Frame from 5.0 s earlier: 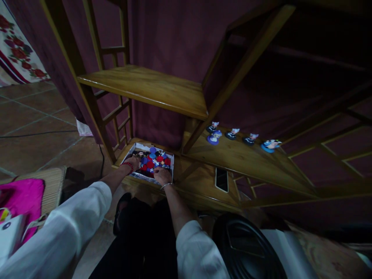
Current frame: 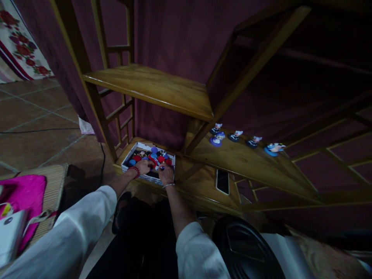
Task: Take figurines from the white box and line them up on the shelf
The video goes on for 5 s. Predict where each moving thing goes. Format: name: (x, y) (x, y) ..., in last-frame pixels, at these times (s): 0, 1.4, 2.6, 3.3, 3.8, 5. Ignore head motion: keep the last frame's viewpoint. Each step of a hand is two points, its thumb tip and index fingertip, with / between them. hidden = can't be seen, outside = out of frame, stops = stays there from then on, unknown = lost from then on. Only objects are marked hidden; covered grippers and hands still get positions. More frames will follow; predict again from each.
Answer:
left hand: (150, 168)/(155, 164) (137, 162)/(138, 160) (139, 160)/(141, 155) (140, 162)/(145, 153) (145, 162)/(147, 160) (148, 161)/(147, 158)

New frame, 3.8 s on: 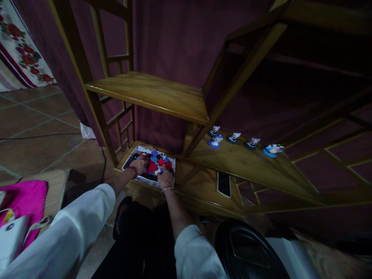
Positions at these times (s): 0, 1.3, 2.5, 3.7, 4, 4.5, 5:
small white figurine with round purple base: (160, 170) (161, 171) (165, 172) (163, 179) (160, 183) (157, 192) (154, 195)
left hand: (145, 166)/(147, 164) (148, 165)/(147, 161) (152, 165)/(154, 161) (154, 182)/(158, 177) (152, 186)/(154, 183) (148, 196)/(150, 194) (144, 197)/(147, 197)
right hand: (160, 173)/(159, 168) (160, 173)/(160, 169) (163, 174)/(163, 168) (168, 182)/(168, 169) (166, 186)/(168, 170) (161, 196)/(164, 175) (156, 198)/(160, 175)

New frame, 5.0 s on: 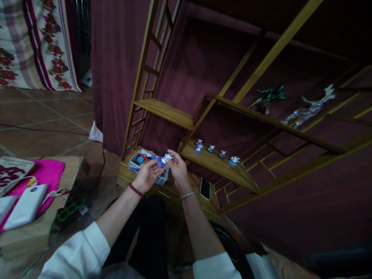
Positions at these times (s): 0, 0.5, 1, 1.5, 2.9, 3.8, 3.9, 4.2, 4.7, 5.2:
small white figurine with round purple base: (164, 160) (164, 161) (163, 160) (163, 162) (162, 170) (161, 169) (161, 169) (160, 170) (160, 170) (163, 170)
right hand: (166, 159)/(168, 151) (166, 160)/(168, 152) (165, 160)/(167, 152) (164, 163)/(165, 155) (164, 171)/(160, 165) (162, 169)/(162, 164) (162, 170)/(162, 165) (161, 171)/(159, 168) (162, 170)/(158, 169) (165, 170)/(161, 167)

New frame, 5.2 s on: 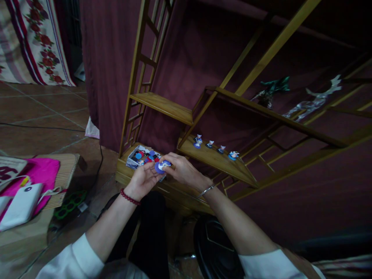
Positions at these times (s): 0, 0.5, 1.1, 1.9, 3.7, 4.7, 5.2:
small white figurine with round purple base: (162, 167) (155, 173) (153, 176) (155, 173) (191, 165) (216, 157) (217, 155)
left hand: (155, 163)/(160, 161) (154, 163)/(157, 164) (153, 162)/(157, 162) (153, 164)/(156, 163) (187, 160)/(191, 159) (209, 163)/(213, 157) (213, 164)/(221, 160)
right hand: (164, 167)/(160, 164) (157, 175)/(152, 172) (156, 175)/(148, 175) (156, 176)/(151, 164) (191, 171)/(191, 157) (214, 161)/(215, 153) (215, 158)/(216, 153)

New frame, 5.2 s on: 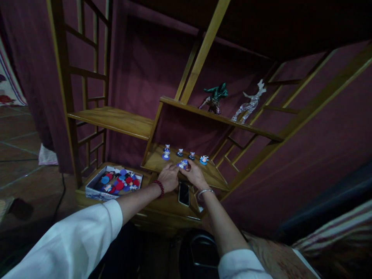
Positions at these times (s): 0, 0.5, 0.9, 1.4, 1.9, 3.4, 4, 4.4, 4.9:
left hand: (177, 178)/(184, 171) (179, 175)/(183, 169) (179, 171)/(181, 167) (180, 170)/(180, 165) (180, 170)/(180, 167) (170, 160)/(161, 147) stops
right hand: (181, 169)/(182, 162) (181, 165)/(183, 158) (180, 162)/(182, 156) stops

